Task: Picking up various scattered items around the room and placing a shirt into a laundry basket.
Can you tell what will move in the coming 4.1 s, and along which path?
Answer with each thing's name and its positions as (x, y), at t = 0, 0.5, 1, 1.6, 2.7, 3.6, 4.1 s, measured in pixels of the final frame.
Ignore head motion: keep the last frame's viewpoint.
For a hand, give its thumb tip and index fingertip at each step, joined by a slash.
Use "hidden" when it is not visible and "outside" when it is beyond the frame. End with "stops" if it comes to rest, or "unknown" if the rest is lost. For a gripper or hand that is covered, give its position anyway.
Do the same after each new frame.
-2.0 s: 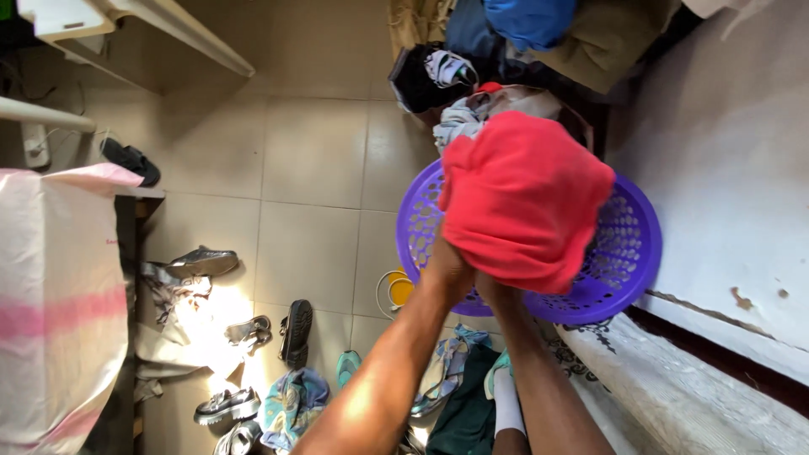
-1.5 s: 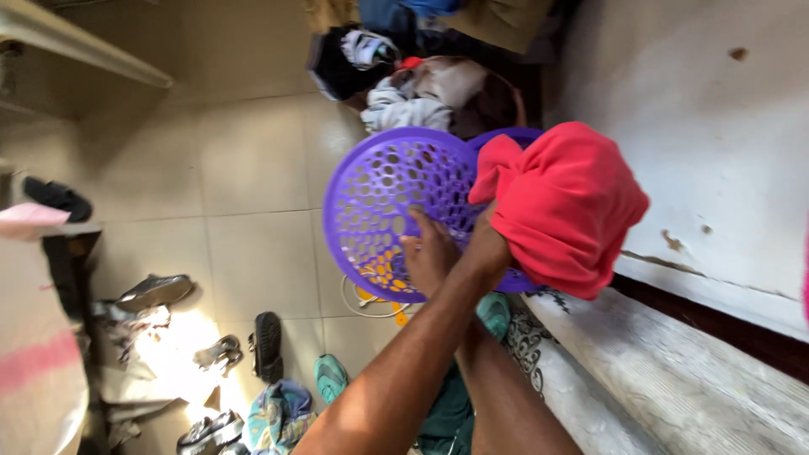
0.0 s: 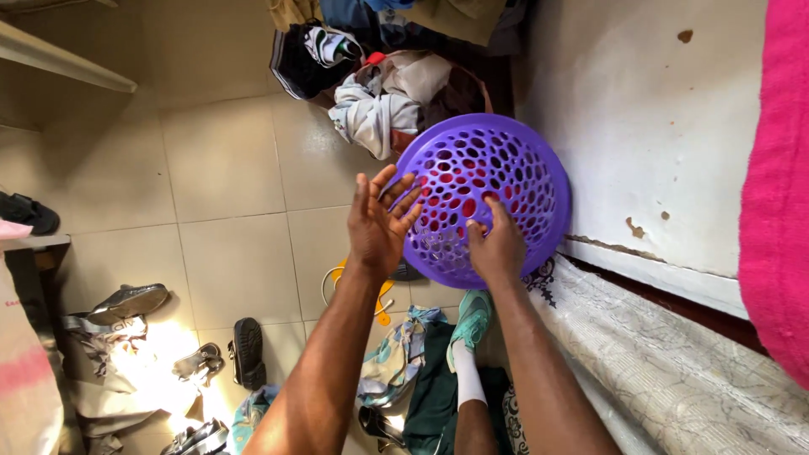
purple perforated basket lid: (480, 200) (485, 201) (459, 201) stops
white USB cable: (332, 286) (332, 286) (332, 286) (332, 286) (342, 290) (269, 310) (253, 339)
left hand: (358, 178)/(395, 167) (325, 200)/(376, 184) (238, 247)/(305, 220) (223, 298)/(274, 276) (299, 292)/(323, 290) (262, 307)/(287, 300) (217, 351)/(231, 329)
right hand: (471, 222)/(490, 197) (494, 218)/(516, 199) (479, 242)/(442, 220) (383, 262)/(362, 264) (358, 284)/(361, 277) (288, 349)/(291, 344) (300, 321)/(285, 318)

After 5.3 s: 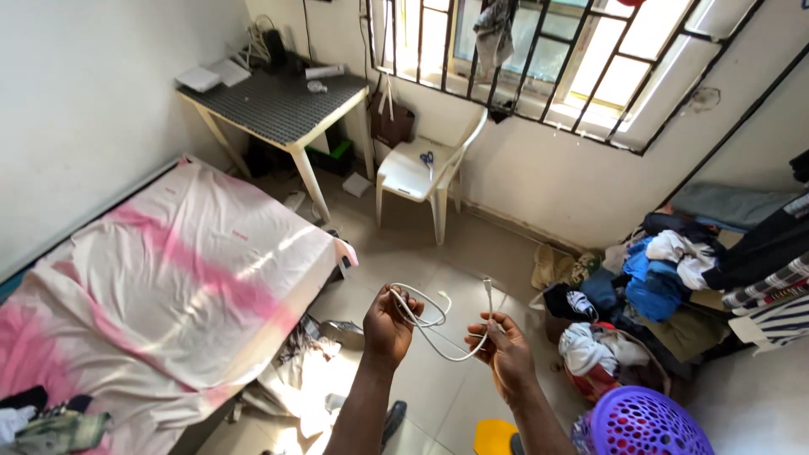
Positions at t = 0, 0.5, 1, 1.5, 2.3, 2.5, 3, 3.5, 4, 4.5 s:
white USB cable: (436, 321) (424, 283) (442, 211) (460, 168) (389, 120) (366, 106) (348, 93) (345, 64) (344, 52) (306, 42)
left hand: (390, 291)/(396, 294) (380, 270)/(389, 272) (397, 208)/(407, 205) (421, 165)/(425, 167) (356, 126)/(357, 125) (332, 110)/(333, 106) (315, 97)/(319, 96) (315, 65)/(320, 64) (316, 55)/(322, 56) (284, 45)/(291, 49)
right hand: (492, 321)/(483, 317) (470, 267)/(462, 263) (482, 200)/(473, 198) (496, 158)/(486, 157) (420, 111)/(412, 114) (399, 104)/(393, 105) (375, 89)/(369, 93) (368, 62)/(361, 63) (366, 50)/(359, 51) (329, 47)/(324, 48)

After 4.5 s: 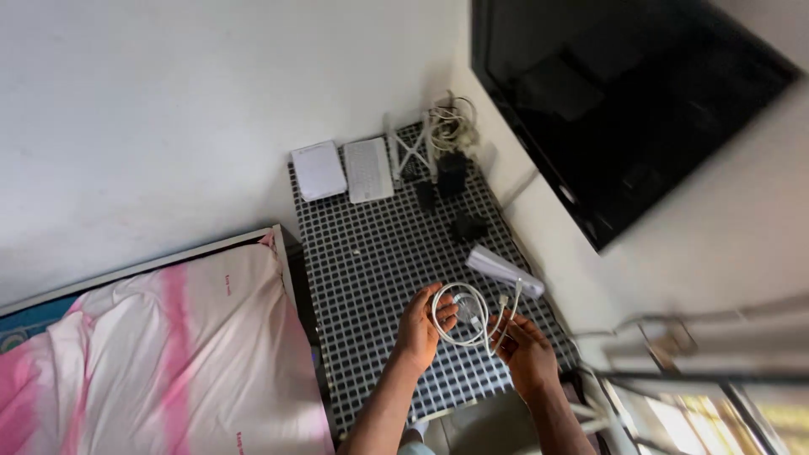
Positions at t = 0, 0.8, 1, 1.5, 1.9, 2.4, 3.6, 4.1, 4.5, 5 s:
white USB cable: (469, 315) (433, 168) (441, 144) (448, 132) (448, 132) (448, 132) (448, 132) (448, 132) (448, 132) hidden
left hand: (424, 290)/(439, 286) (402, 155)/(411, 161) (410, 136)/(422, 146) (399, 140)/(418, 155) (385, 139)/(412, 149) (374, 156)/(404, 158) (562, 436)/outside outside outside outside
right hand: (515, 324)/(504, 314) (462, 171)/(457, 168) (470, 151)/(462, 151) (490, 140)/(476, 150) (499, 141)/(476, 150) (507, 166)/(480, 171) outside outside outside outside

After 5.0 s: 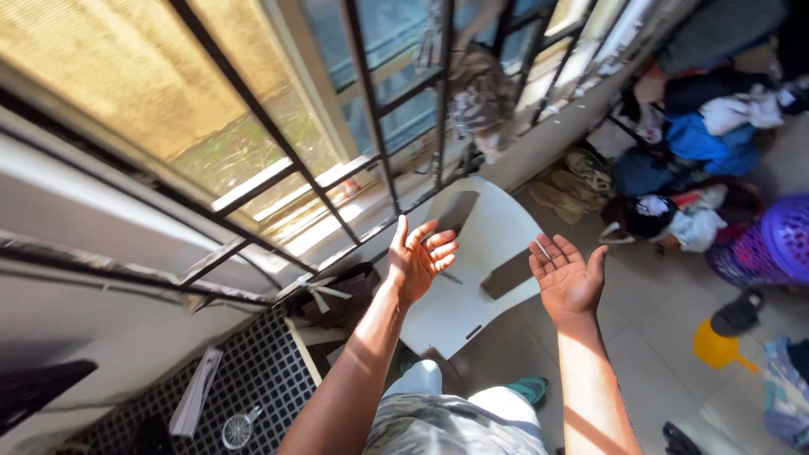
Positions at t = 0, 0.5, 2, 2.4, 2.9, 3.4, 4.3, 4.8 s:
left hand: (401, 217)/(439, 221) (530, 221)/(564, 237) outside outside outside outside outside outside
right hand: (608, 247)/(556, 236) (766, 310)/(697, 283) outside outside outside outside outside outside

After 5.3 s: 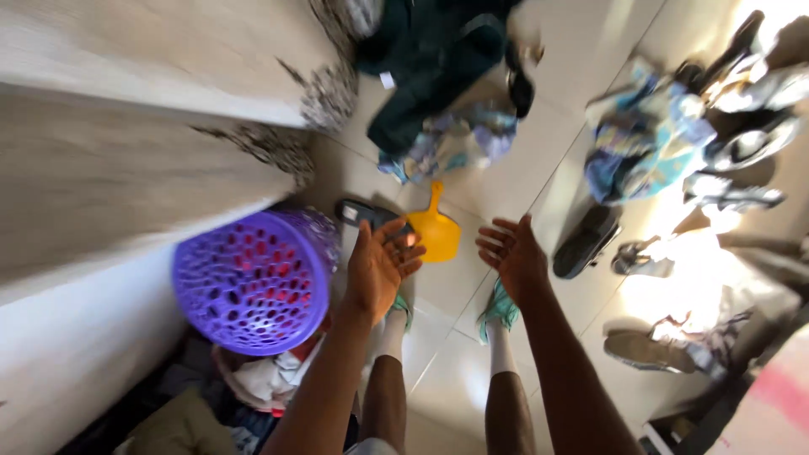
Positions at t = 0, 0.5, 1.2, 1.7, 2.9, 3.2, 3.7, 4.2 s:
yellow plastic hand fan: (432, 233) (432, 233) (433, 242) (456, 241) outside outside outside outside
left hand: (360, 224)/(401, 221) (419, 193)/(432, 206) (437, 216)/(432, 218) (464, 216)/(464, 215) (713, 220)/(753, 215) outside unknown
right hand: (530, 218)/(494, 222) (502, 215)/(479, 222) (470, 229)/(462, 235) (498, 218)/(474, 222) (703, 302)/(710, 267) outside outside outside

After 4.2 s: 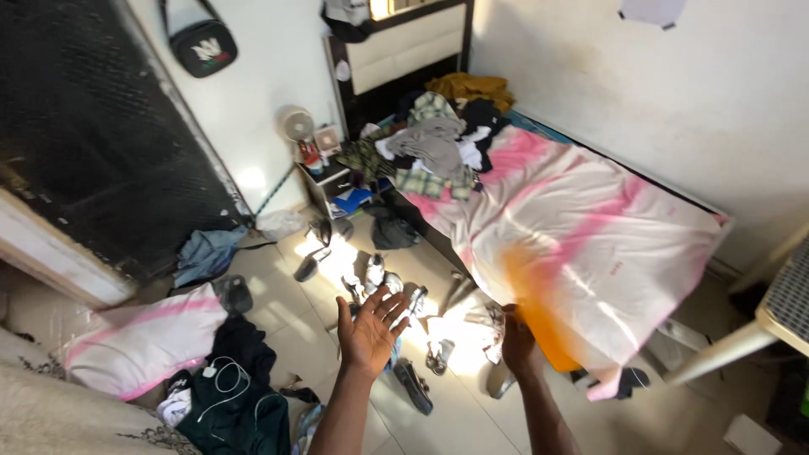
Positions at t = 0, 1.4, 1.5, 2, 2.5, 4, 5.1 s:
yellow plastic hand fan: (541, 316) (623, 281) (614, 271) (566, 226) (520, 220) (518, 201) (543, 148)
left hand: (337, 299)/(387, 288) (438, 272)/(474, 268) (432, 262)/(469, 260) (394, 216)/(428, 214) (372, 213)/(406, 210) (456, 173)/(475, 184) (496, 117)/(512, 131)
right hand: (508, 314)/(506, 311) (580, 297)/(573, 302) (574, 287)/(567, 292) (526, 240)/(519, 248) (493, 238)/(493, 238) (505, 204)/(504, 203) (575, 144)/(561, 153)

